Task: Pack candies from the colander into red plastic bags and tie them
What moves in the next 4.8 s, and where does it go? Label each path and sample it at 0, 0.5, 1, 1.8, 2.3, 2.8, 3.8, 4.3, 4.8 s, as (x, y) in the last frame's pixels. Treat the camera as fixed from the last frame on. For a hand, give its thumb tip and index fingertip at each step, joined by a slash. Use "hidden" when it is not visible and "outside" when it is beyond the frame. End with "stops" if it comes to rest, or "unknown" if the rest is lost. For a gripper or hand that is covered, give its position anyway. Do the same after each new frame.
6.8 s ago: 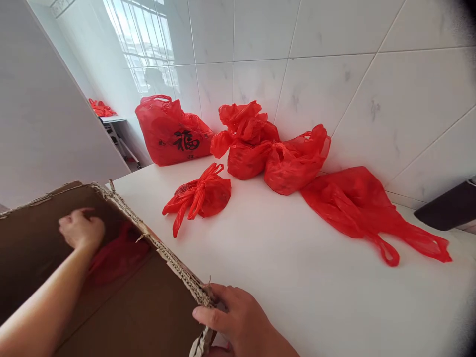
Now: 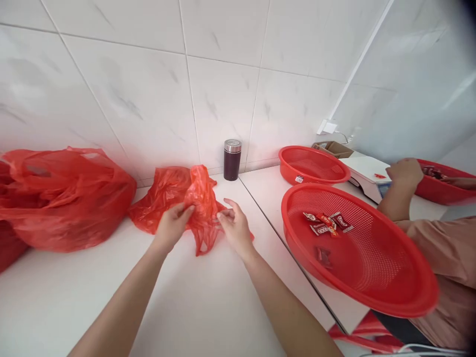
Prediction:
red plastic bag: (202, 208) (201, 227) (225, 238) (213, 216) (210, 222) (206, 210) (222, 280) (240, 288) (244, 267)
red patterned candy packet: (311, 217) (311, 217) (311, 217) (311, 217) (311, 217) (311, 217) (311, 217) (304, 210) (298, 204)
left hand: (199, 206)/(197, 212) (177, 201)/(173, 207) (229, 234)/(210, 199) (172, 212)/(174, 209) (176, 223)/(173, 207) (165, 226)/(178, 206) unknown
right hand: (219, 213)/(223, 200) (237, 216)/(240, 213) (233, 215)/(229, 215) (374, 162)/(394, 169) (342, 163)/(335, 157) (240, 218)/(237, 200) (310, 264)/(293, 243) (267, 195)/(264, 181) (292, 197)/(291, 194)

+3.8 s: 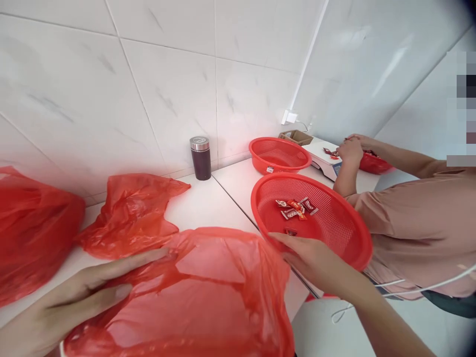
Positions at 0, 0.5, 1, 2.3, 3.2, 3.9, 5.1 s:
red plastic bag: (197, 297) (214, 303) (218, 279) (226, 284) (217, 292) (220, 285) (218, 286)
red patterned candy packet: (282, 203) (276, 199) (271, 194) (214, 296) stops
dark red candy packet: (291, 233) (291, 233) (291, 233) (254, 199) (213, 265) (227, 287) (227, 287)
red and orange wrapped candies: (292, 210) (292, 210) (292, 210) (292, 210) (292, 210) (286, 215) (201, 282)
right hand: (284, 252)/(268, 235) (240, 193)/(236, 179) (264, 190)/(263, 187) (254, 188)/(253, 182) (213, 270)/(196, 245) (286, 222)/(277, 207) (241, 263)/(232, 276)

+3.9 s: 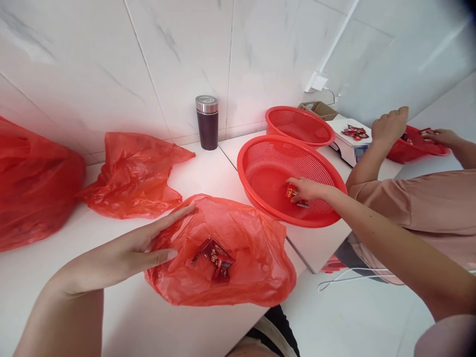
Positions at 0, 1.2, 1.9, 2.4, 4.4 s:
red and orange wrapped candies: (294, 193) (203, 251) stops
brown and orange wrapped candies: (303, 203) (303, 203) (297, 203) (276, 189) (211, 235)
left hand: (177, 251)/(191, 207) (176, 252)/(190, 207) (176, 251)/(189, 207) (177, 249)/(190, 207) (158, 255)/(167, 225)
right hand: (293, 200)/(285, 185) (245, 236)/(234, 246) (294, 207)/(285, 193) (277, 190)/(275, 188) (285, 269)/(268, 254)

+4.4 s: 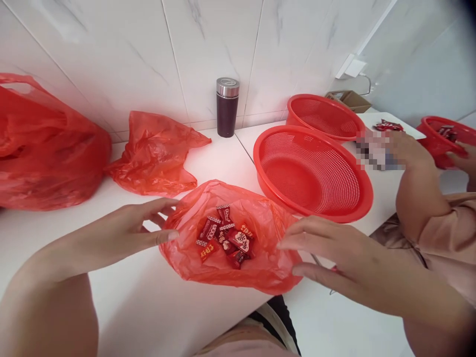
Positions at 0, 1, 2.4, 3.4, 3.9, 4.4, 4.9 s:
red plastic bag: (231, 238) (215, 236) (161, 202) (173, 257) (180, 230) (186, 236) (195, 233)
left hand: (175, 229)/(183, 204) (168, 228)/(167, 237) unknown
right hand: (302, 259)/(283, 243) (230, 244)/(222, 215) (369, 81)/(326, 73) (195, 169)/(190, 160) (185, 174)/(171, 173) (185, 210)/(192, 213) (223, 171)/(225, 170)

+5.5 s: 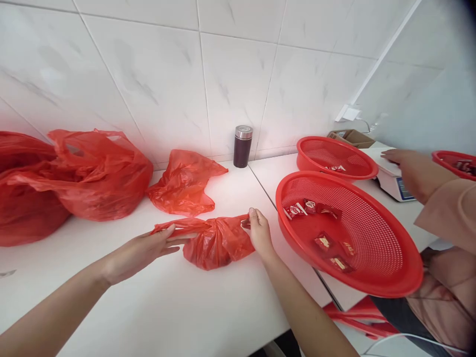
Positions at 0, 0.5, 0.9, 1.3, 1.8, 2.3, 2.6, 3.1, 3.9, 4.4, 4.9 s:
red plastic bag: (216, 242) (219, 246) (219, 243) (220, 243) (219, 249) (218, 249) (218, 249) (215, 246) (219, 240) (228, 245) outside
left hand: (175, 224)/(197, 225) (206, 219)/(204, 235) (194, 232)/(200, 230) (204, 222)/(205, 229) (201, 223)/(201, 236) (199, 228)/(200, 233) (202, 229)/(200, 234) (191, 222)/(196, 226) (165, 239)/(164, 235) (212, 239)/(216, 234) (124, 230)/(115, 227)
right hand: (253, 205)/(249, 218) (235, 222)/(235, 229) (239, 223)/(235, 227) (238, 220)/(235, 221) (236, 222)/(229, 219) (241, 227)/(231, 227) (241, 228)/(231, 226) (244, 220)/(242, 229) (255, 214)/(249, 223) (251, 222)/(249, 212) (243, 225)/(240, 221)

